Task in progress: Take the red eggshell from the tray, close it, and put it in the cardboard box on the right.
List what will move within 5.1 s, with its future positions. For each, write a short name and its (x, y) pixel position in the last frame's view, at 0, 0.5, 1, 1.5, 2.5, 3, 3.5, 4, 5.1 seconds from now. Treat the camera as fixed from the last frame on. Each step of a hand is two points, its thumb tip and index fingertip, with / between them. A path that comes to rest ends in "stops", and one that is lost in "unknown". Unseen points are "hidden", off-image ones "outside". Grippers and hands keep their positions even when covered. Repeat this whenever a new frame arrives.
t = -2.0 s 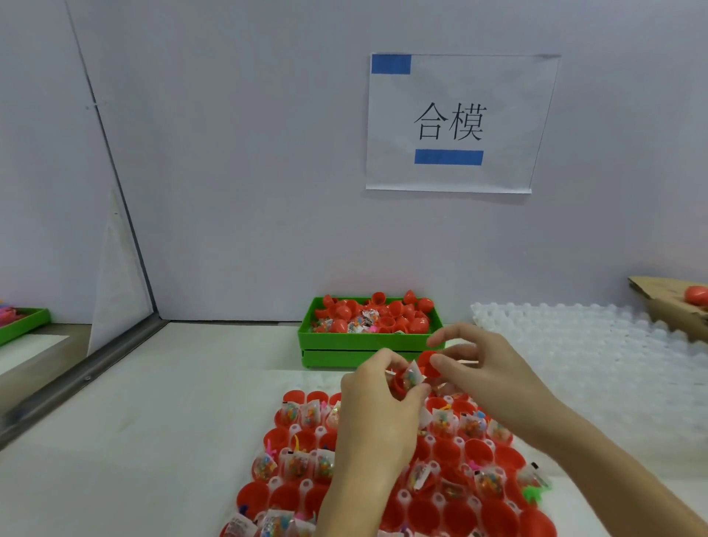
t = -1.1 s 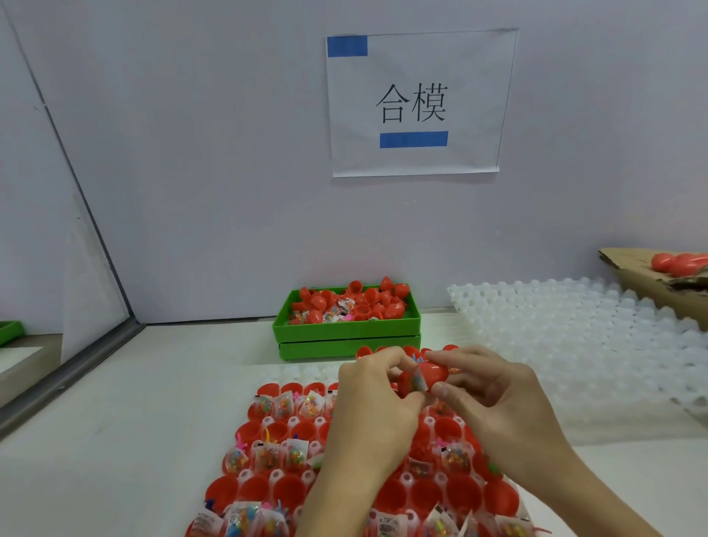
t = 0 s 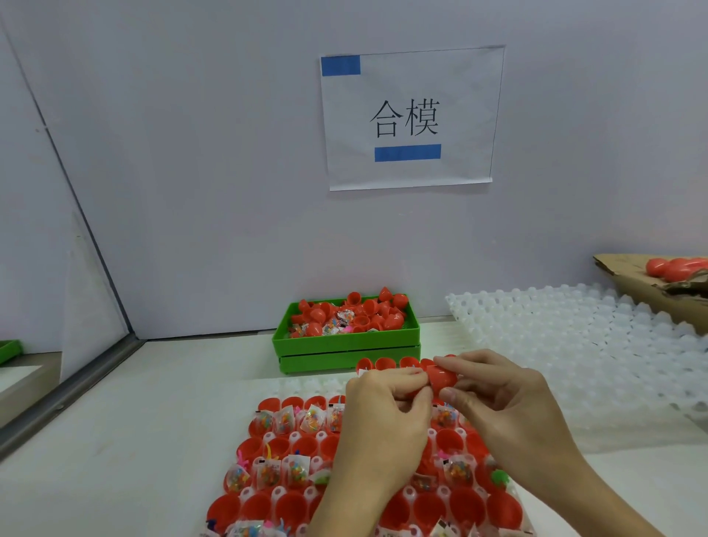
left hand: (426, 378)/(429, 397) (439, 384)/(439, 353) (442, 385)/(440, 358) (450, 391)/(446, 358) (442, 384)/(448, 381) (445, 390)/(436, 362) (408, 388)/(435, 371) (444, 391)/(446, 362) (428, 371)/(447, 357)
right hand: (438, 397)/(430, 364) (444, 391)/(438, 359) (444, 393)/(438, 363) (449, 392)/(441, 360) (446, 395)/(439, 364) (444, 392)/(438, 363) (451, 391)/(445, 367) (447, 389)/(443, 368) (449, 378)/(434, 373)

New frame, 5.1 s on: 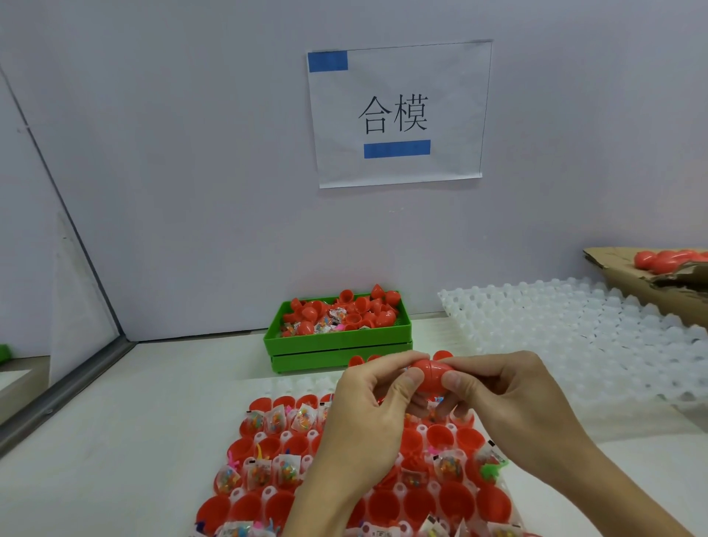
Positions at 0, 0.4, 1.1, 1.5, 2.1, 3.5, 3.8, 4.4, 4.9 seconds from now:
red plastic eggshell with toy: (430, 376) (433, 377) (431, 386) (433, 390) (434, 376) (435, 365) (432, 365) (435, 380) (423, 380)
left hand: (417, 367)/(435, 353) (431, 380)/(459, 365) (426, 389)/(454, 368) (424, 397)/(445, 405) (448, 379)/(449, 371) (409, 343)/(424, 333) (420, 359)/(438, 371) (451, 392)/(440, 373) (443, 378)/(442, 361)
right hand: (438, 374)/(422, 369) (440, 375)/(420, 370) (438, 381)/(417, 383) (442, 387)/(414, 391) (424, 384)/(415, 359) (425, 391)/(417, 342) (437, 390)/(415, 330) (445, 365)/(440, 369) (430, 376)/(416, 354)

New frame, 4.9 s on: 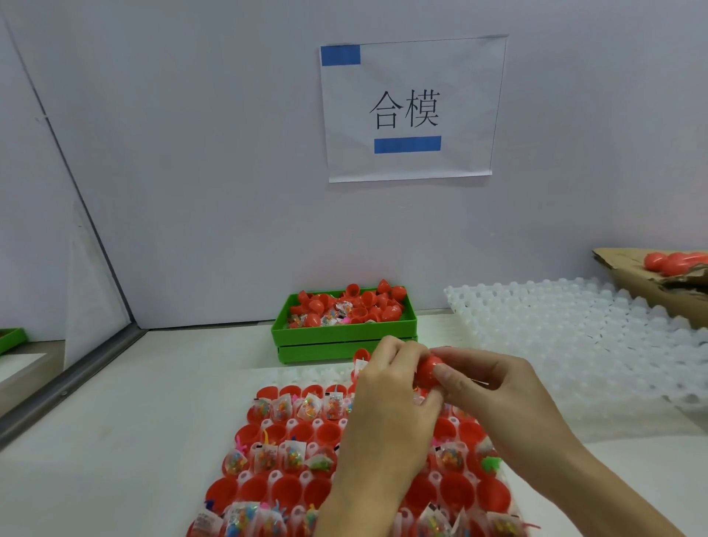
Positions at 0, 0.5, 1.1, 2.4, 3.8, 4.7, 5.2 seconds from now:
red plastic eggshell with toy: (428, 371) (441, 357) (443, 353) (514, 304) outside stops
left hand: (447, 372)/(447, 355) (456, 366)/(435, 328) (456, 364)/(446, 320) (469, 357)/(469, 351) (400, 385)/(425, 386) (356, 365)/(374, 367) (406, 366)/(342, 333)
right hand: (435, 368)/(421, 347) (450, 359)/(422, 345) (463, 341)/(424, 358) (515, 299)/(500, 305) (438, 332)/(419, 336) (369, 340)/(372, 332) (401, 332)/(401, 323)

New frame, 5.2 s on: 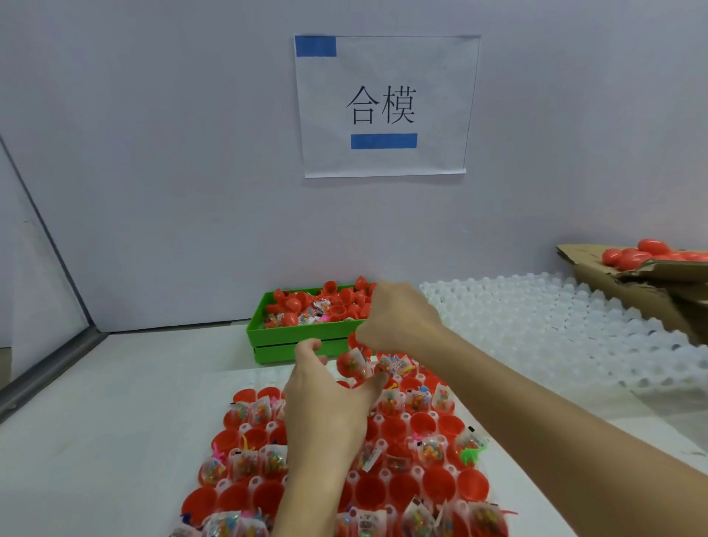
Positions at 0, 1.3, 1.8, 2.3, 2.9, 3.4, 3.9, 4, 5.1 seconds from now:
red plastic eggshell with toy: (354, 357) (437, 376) (453, 372) (458, 373) (459, 378) (460, 374) (454, 376) (455, 376) (458, 370)
left hand: (388, 364)/(322, 333) (431, 385)/(433, 366) (440, 380)/(437, 371) (441, 389)/(448, 376) (432, 373)/(445, 354) (435, 377)/(446, 358) (435, 372)/(440, 350) (437, 372)/(440, 353) (440, 385)/(438, 348)
right hand: (380, 329)/(382, 321) (442, 374)/(431, 359) (451, 371)/(442, 350) (445, 388)/(438, 359) (446, 393)/(435, 365) (446, 387)/(440, 356) (444, 388)/(436, 355) (444, 387)/(436, 356) (448, 378)/(445, 350)

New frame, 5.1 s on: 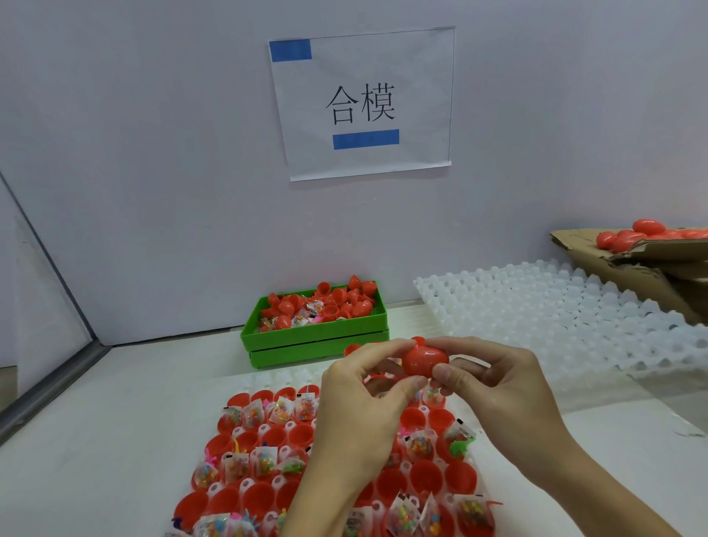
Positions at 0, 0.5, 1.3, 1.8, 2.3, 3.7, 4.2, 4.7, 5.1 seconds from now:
left hand: (424, 379)/(419, 341) (427, 372)/(424, 337) (400, 376)/(419, 341) (408, 369)/(414, 333) (397, 370)/(416, 338) (418, 374)/(428, 342) (409, 370)/(422, 341) (400, 373)/(424, 342) (394, 374)/(427, 345)
right hand: (430, 371)/(425, 343) (433, 367)/(426, 341) (428, 377)/(421, 351) (429, 375)/(423, 351) (430, 382)/(420, 356) (435, 373)/(428, 347) (431, 375)/(424, 350) (432, 377)/(426, 353) (432, 380)/(422, 358)

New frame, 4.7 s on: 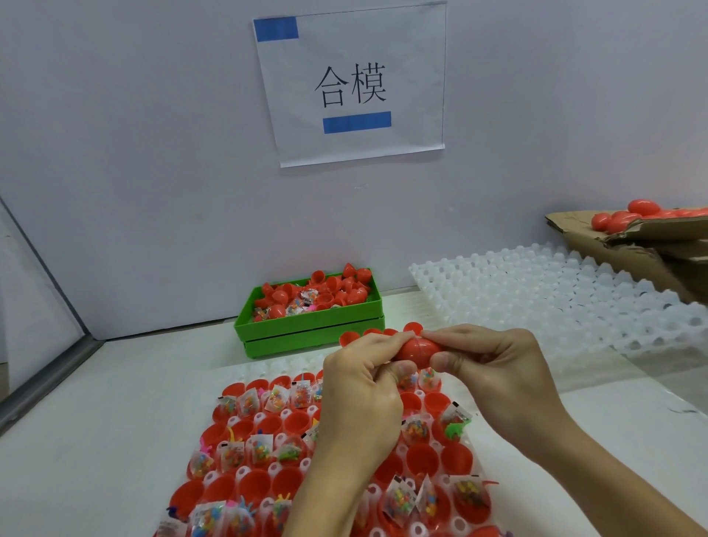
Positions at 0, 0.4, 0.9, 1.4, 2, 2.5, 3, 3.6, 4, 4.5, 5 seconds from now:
left hand: (394, 357)/(418, 326) (389, 358)/(421, 329) (401, 353)/(420, 325) (389, 358)/(423, 333) (404, 357)/(428, 330) (420, 350)/(412, 312) (423, 352)/(417, 318) (398, 365)/(421, 332) (412, 358)/(416, 324) (444, 352)/(414, 310) (419, 348)/(437, 328)
right hand: (427, 361)/(419, 336) (426, 363)/(416, 341) (427, 358)/(417, 333) (425, 365)/(413, 341) (425, 356)/(419, 330) (430, 351)/(426, 318) (428, 358)/(422, 327) (433, 369)/(416, 339) (417, 358)/(405, 330) stops

